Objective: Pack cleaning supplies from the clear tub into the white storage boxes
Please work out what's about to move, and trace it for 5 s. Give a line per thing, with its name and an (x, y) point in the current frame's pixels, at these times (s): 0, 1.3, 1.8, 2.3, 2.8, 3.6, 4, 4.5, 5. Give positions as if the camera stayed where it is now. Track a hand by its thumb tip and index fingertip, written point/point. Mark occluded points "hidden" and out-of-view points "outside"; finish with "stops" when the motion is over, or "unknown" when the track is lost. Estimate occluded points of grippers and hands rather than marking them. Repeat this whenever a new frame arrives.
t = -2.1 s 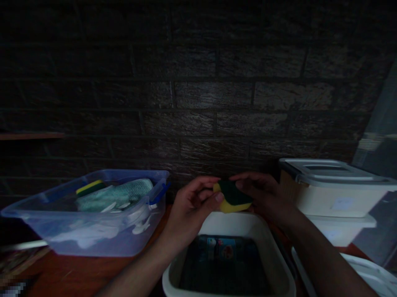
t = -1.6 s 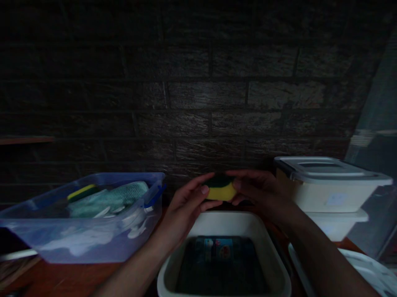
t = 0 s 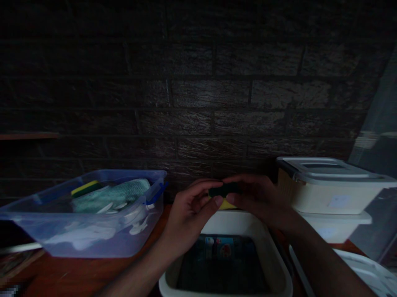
left hand: (223, 198)/(225, 185) (220, 194)/(220, 190) (219, 195)/(219, 189) (224, 199)/(220, 192) (217, 192)/(218, 182) (218, 194)/(219, 181) (223, 201)/(220, 183) (222, 196)/(220, 184) (224, 201)/(221, 178)
right hand: (227, 200)/(221, 184) (232, 187)/(224, 188) (229, 193)/(224, 189) (225, 197)/(221, 192) (234, 185)/(224, 179) (236, 186)/(226, 177) (230, 211)/(222, 176) (229, 210)/(222, 182) (232, 191)/(224, 179)

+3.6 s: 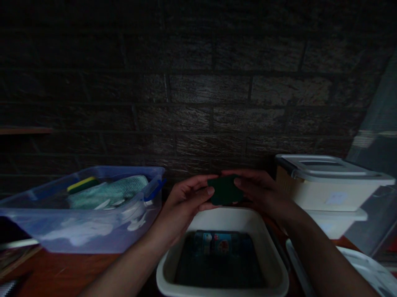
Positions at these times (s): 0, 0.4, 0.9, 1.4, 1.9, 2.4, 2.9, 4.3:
yellow and green sponge: (225, 190) (220, 187) (220, 189) (223, 188) (224, 186) (225, 186) (221, 184) (221, 180)
left hand: (216, 191)/(217, 178) (222, 198)/(219, 179) (221, 193)/(219, 181) (222, 198)/(219, 175) (221, 193)/(217, 180) (217, 190)/(218, 175) (216, 189)/(216, 175) (217, 191)/(211, 168)
right hand: (235, 183)/(224, 174) (228, 207)/(220, 172) (227, 206)/(220, 179) (230, 188)/(222, 176) (233, 180)/(224, 183) (231, 199)/(222, 175) (229, 202)/(225, 171) (229, 189)/(226, 165)

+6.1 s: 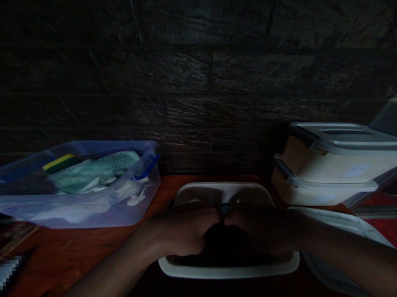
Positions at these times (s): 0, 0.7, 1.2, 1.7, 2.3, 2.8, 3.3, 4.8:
right hand: (246, 243)/(228, 240) (241, 249)/(232, 243) (238, 222)/(231, 223) (235, 202)/(228, 205) (181, 171)/(184, 182) (82, 186)/(83, 184) (96, 188)/(104, 179) (107, 173)/(112, 165)

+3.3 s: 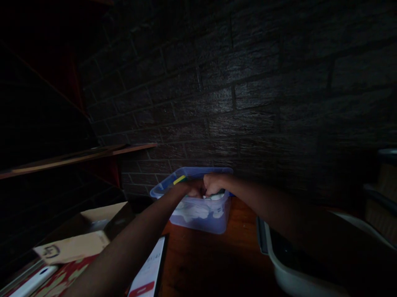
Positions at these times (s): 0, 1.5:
left hand: (209, 196)/(208, 192) (194, 195)/(198, 179)
right hand: (205, 196)/(206, 191) (208, 187)/(208, 182)

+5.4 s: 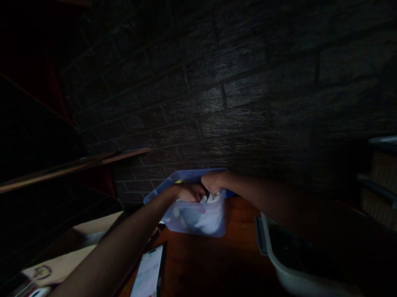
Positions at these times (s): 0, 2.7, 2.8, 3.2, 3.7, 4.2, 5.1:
teal cleaning cloth: (191, 214) (200, 212) stops
pair of white gloves: (211, 216) (212, 212) (210, 209) (199, 184) (250, 163) (312, 204) (319, 196)
left hand: (206, 206)/(206, 205) (218, 204)/(217, 202) (213, 206)/(214, 203) (205, 181)/(205, 183) (254, 165)/(252, 162) (325, 187)/(316, 183) (323, 188)/(296, 189)
right hand: (208, 197)/(207, 191) (207, 197)/(208, 194) (207, 197)/(209, 194) (203, 186)/(204, 180) (258, 165)/(260, 171) (335, 205)/(318, 196) (331, 177)/(315, 182)

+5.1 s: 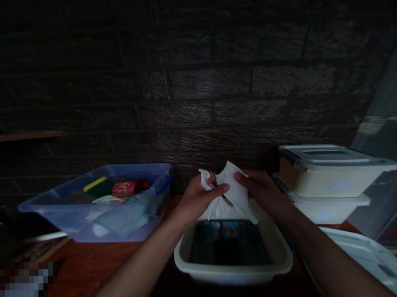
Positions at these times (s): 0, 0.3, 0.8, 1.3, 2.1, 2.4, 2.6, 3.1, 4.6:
pair of white gloves: (228, 194) (224, 200) (220, 200) (221, 190) (229, 198) (224, 195) (231, 196) (241, 185) (227, 205)
left hand: (229, 187)/(211, 188) (225, 185)/(209, 181) (215, 173)/(215, 181) (211, 169)/(208, 182) (233, 212)/(232, 198) (234, 200)/(234, 186) (237, 212)/(235, 201) (227, 195)/(227, 190) (215, 172)/(221, 176)
right hand: (236, 176)/(229, 181) (229, 174)/(224, 178) (232, 173)/(234, 183) (236, 168)/(239, 183) (235, 168)/(236, 177) (232, 175)/(227, 170) (241, 166)/(238, 167) (253, 155)/(249, 154) (232, 169)/(231, 181)

